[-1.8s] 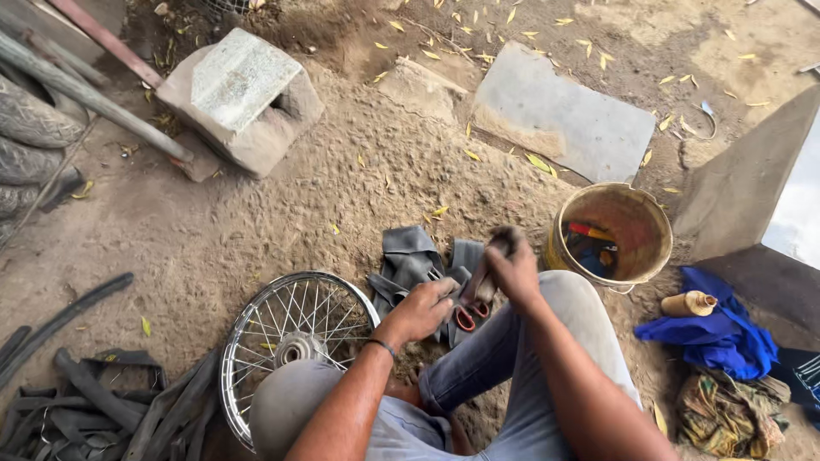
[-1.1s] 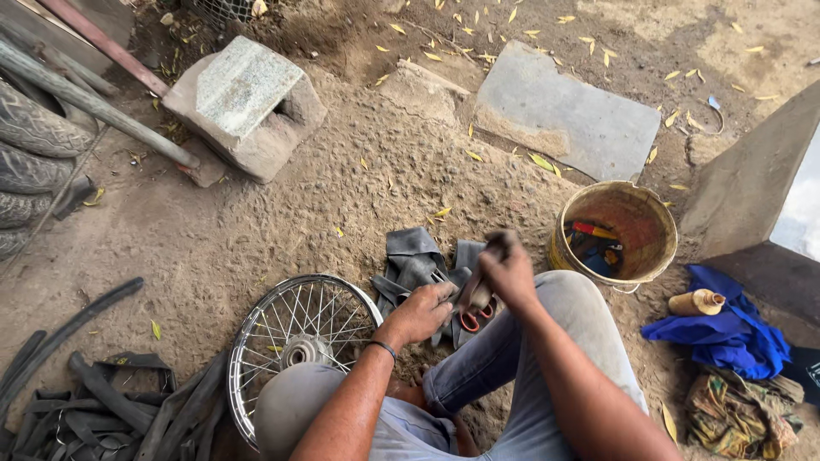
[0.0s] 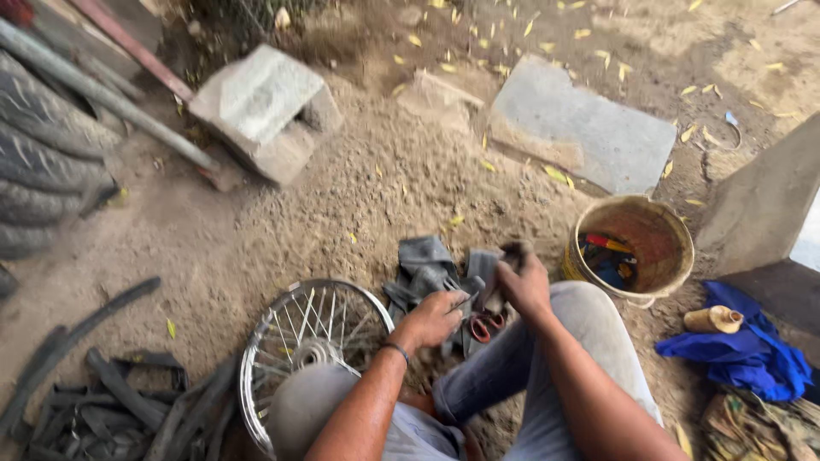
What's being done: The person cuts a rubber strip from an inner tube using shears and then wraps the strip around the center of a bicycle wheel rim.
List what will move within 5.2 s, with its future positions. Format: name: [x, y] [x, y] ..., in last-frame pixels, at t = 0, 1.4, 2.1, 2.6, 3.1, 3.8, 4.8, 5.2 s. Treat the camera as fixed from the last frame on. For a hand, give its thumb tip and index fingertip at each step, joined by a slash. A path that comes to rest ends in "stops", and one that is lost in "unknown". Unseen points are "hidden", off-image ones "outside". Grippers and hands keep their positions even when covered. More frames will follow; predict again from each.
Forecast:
reddish-brown sanding stick: [498, 282] [487, 292] [484, 319] [503, 285] [483, 339] [484, 313] [497, 286] [491, 286]
right hand: [494, 282]/[500, 263] [488, 284]/[492, 265] [488, 293]/[493, 273] [498, 280]/[502, 268] [485, 296]/[486, 279] [482, 289]/[488, 269] [494, 279]/[499, 262] [490, 277]/[496, 261]

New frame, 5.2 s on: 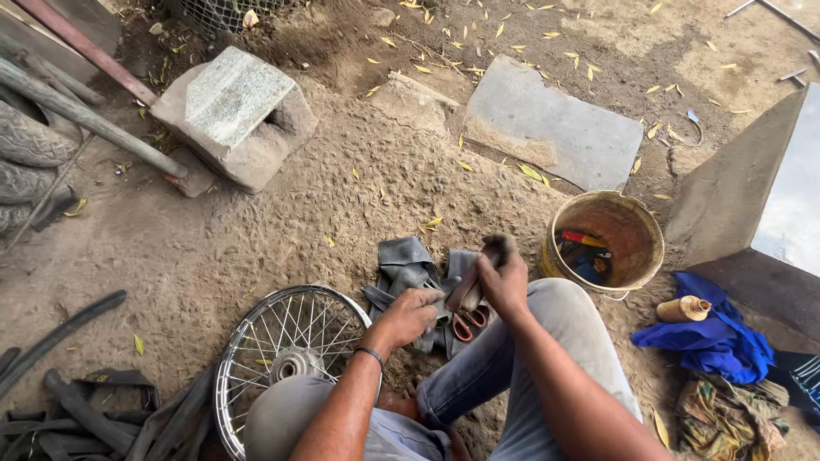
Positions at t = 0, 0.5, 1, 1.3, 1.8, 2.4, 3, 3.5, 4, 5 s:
reddish-brown sanding stick: [475, 278] [467, 313] [469, 293] [462, 321] [486, 271] [466, 321] [489, 289] [473, 308] [505, 265] [477, 288]
small dark rubber strip: [442, 301] [440, 286] [447, 288] [448, 289] [452, 294] [450, 295] [449, 288] [453, 297] [463, 293] [451, 297]
left hand: [432, 307]/[444, 296] [434, 294]/[446, 285] [438, 299]/[451, 284] [441, 300]/[455, 290] [444, 305]/[457, 292] [450, 306]/[465, 292] [441, 303]/[458, 282] [451, 308]/[460, 284] [452, 307]/[462, 286] [447, 310]/[457, 298]
right hand: [475, 269]/[480, 253] [467, 279]/[466, 260] [472, 268]/[473, 250] [467, 281]/[469, 261] [490, 262]/[494, 246] [476, 279]/[476, 259] [487, 266]/[488, 249] [481, 270]/[481, 254] [503, 253]/[503, 243] [485, 272]/[485, 255]

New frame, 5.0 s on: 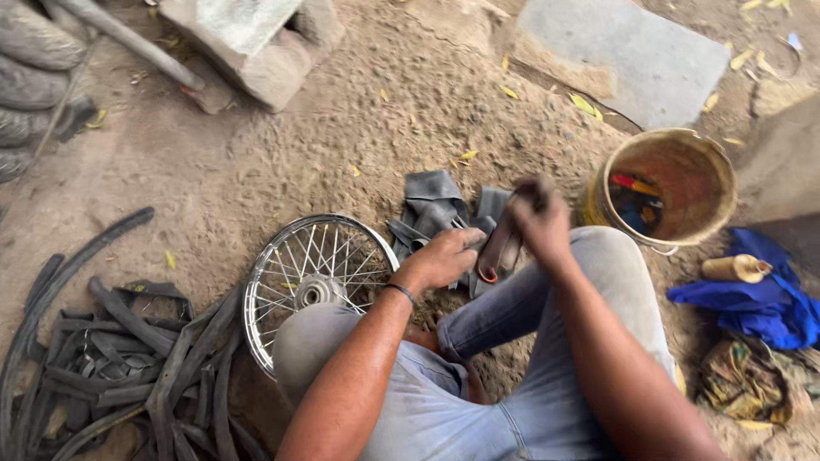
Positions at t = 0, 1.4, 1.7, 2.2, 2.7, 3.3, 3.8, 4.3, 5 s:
reddish-brown sanding stick: [507, 233] [490, 258] [490, 257] [515, 240] [485, 275] [510, 249] [488, 278] [504, 237] [505, 234]
small dark rubber strip: [478, 241] [477, 224] [476, 228] [470, 235] [470, 246] stops
left hand: [472, 254]/[484, 242] [469, 236]/[477, 215] [468, 235]/[464, 231] [465, 242]/[470, 238] [471, 255]/[480, 247] [470, 255]/[476, 249] [473, 261]/[481, 252] [466, 254]/[469, 246] [465, 256]/[470, 251]
right hand: [518, 216]/[520, 198] [481, 237]/[476, 229] [489, 229]/[488, 225] [508, 213]/[506, 205] [491, 231]/[493, 220] [504, 227]/[509, 214] [492, 238]/[497, 228] [498, 221]/[502, 212] [505, 219]/[509, 210]

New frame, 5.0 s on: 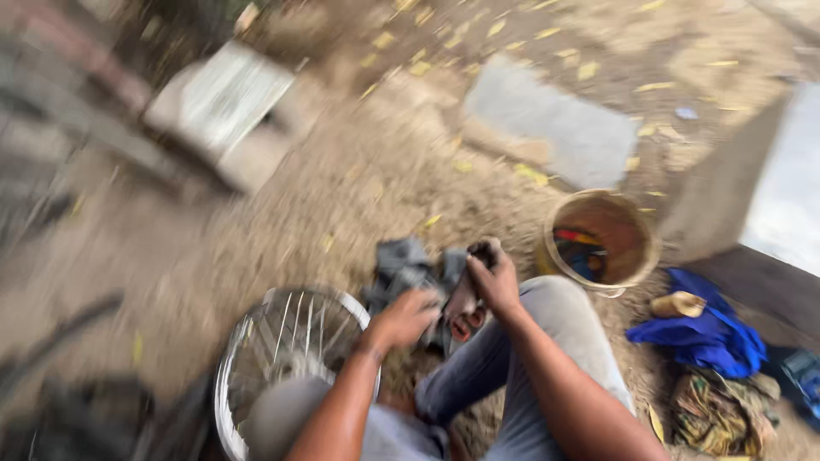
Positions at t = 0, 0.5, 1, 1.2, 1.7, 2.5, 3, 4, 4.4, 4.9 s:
reddish-brown sanding stick: [468, 284] [459, 298] [452, 301] [465, 304] [448, 322] [458, 303] [471, 278] [455, 295] [455, 288] [459, 311]
small dark rubber strip: [437, 302] [430, 291] [433, 284] [437, 297] [428, 295] [440, 298] [434, 293] stops
right hand: [466, 271]/[468, 262] [454, 268]/[455, 256] [449, 275]/[450, 268] [453, 272]/[453, 267] [445, 287]/[447, 276] [456, 278]/[456, 272] [464, 262]/[467, 253] [455, 270]/[457, 260] [452, 273]/[455, 264] [451, 282]/[451, 269]

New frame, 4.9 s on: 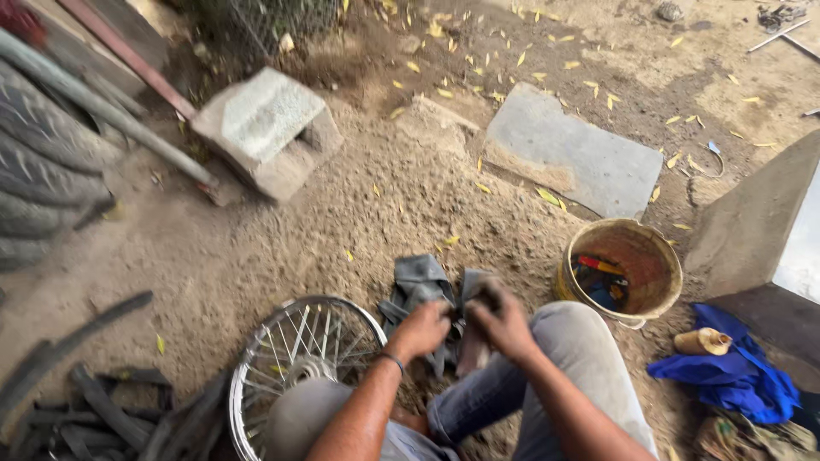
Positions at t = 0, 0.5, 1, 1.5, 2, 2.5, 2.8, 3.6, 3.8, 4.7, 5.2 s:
reddish-brown sanding stick: [478, 330] [468, 322] [486, 314] [472, 356] [477, 310] [472, 348] [477, 318] [461, 346] [471, 310] [473, 330] [477, 312]

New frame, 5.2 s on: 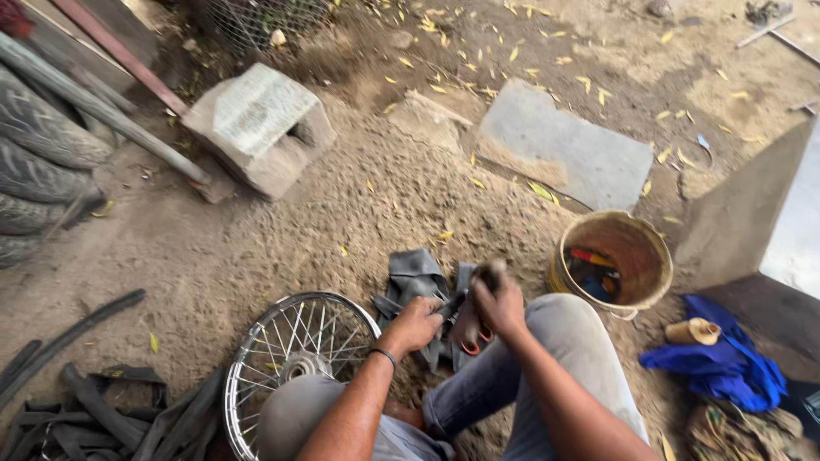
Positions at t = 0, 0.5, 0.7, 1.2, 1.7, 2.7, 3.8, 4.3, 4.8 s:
reddish-brown sanding stick: [474, 309] [458, 343] [470, 303] [463, 346] [465, 297] [471, 338] [463, 322] [481, 293] [459, 340]

